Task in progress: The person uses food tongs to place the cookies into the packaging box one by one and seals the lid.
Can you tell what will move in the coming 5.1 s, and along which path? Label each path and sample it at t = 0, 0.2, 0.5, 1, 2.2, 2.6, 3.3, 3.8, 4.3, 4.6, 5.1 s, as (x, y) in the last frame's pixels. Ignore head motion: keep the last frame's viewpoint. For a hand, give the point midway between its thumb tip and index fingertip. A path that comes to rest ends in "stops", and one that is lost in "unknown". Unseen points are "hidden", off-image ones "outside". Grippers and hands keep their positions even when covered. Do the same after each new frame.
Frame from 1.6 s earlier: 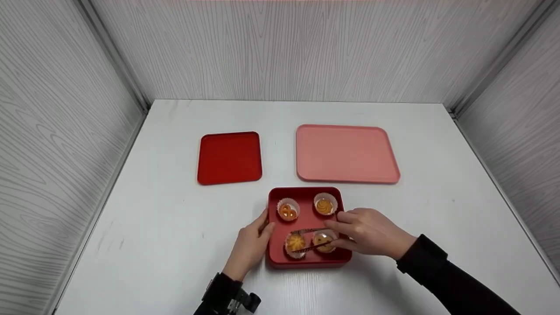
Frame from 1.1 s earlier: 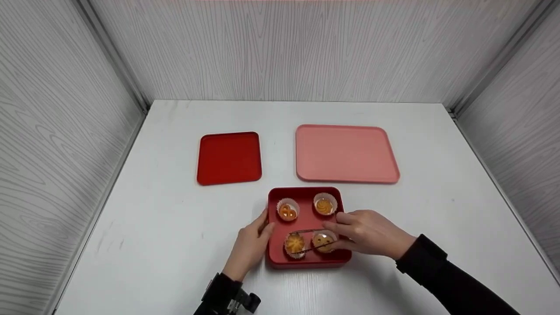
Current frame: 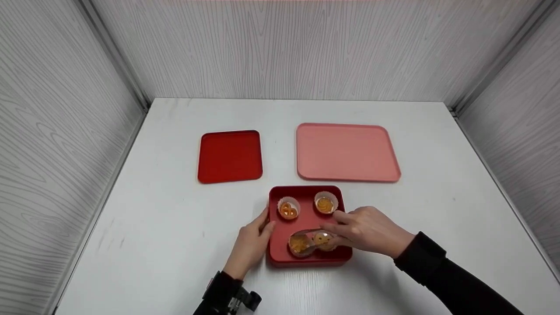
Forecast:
metal food tongs: (326, 236) (325, 236) (325, 237) (325, 237) (337, 219) (375, 195) (386, 205) (382, 210) (374, 213) (371, 213) (370, 215)
white paper baking cup: (300, 244) (301, 243) (301, 243) (300, 243) (299, 232) stops
right hand: (322, 231) (325, 226) (322, 235) (321, 232) (338, 216) (374, 194) (388, 205) (383, 211) (376, 213) (372, 212) (370, 209)

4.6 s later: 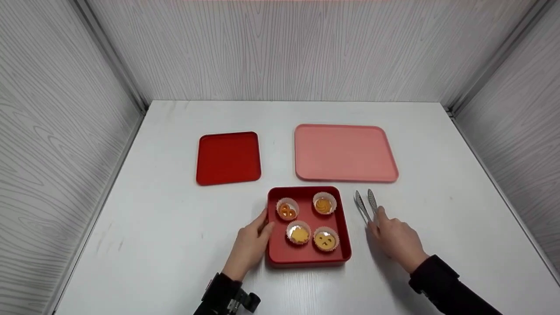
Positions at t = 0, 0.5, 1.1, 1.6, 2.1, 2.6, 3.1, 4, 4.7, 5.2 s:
right hand: (371, 212) (369, 209) (370, 205) (382, 195) (388, 188) (387, 186) (385, 186) (376, 186) (371, 188) (370, 191)

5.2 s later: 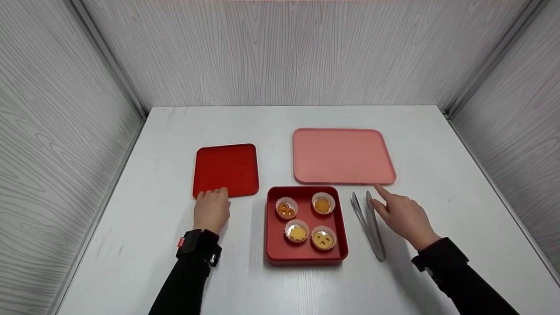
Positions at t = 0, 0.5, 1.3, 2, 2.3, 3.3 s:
red square lid: (226, 171) (224, 180) (218, 168) (250, 160) (271, 162) (311, 176)
left hand: (223, 196) (220, 195) (213, 168) (239, 155) (260, 158) (276, 158)
right hand: (369, 190) (368, 192) (368, 187) (361, 178) (348, 173) (341, 186)

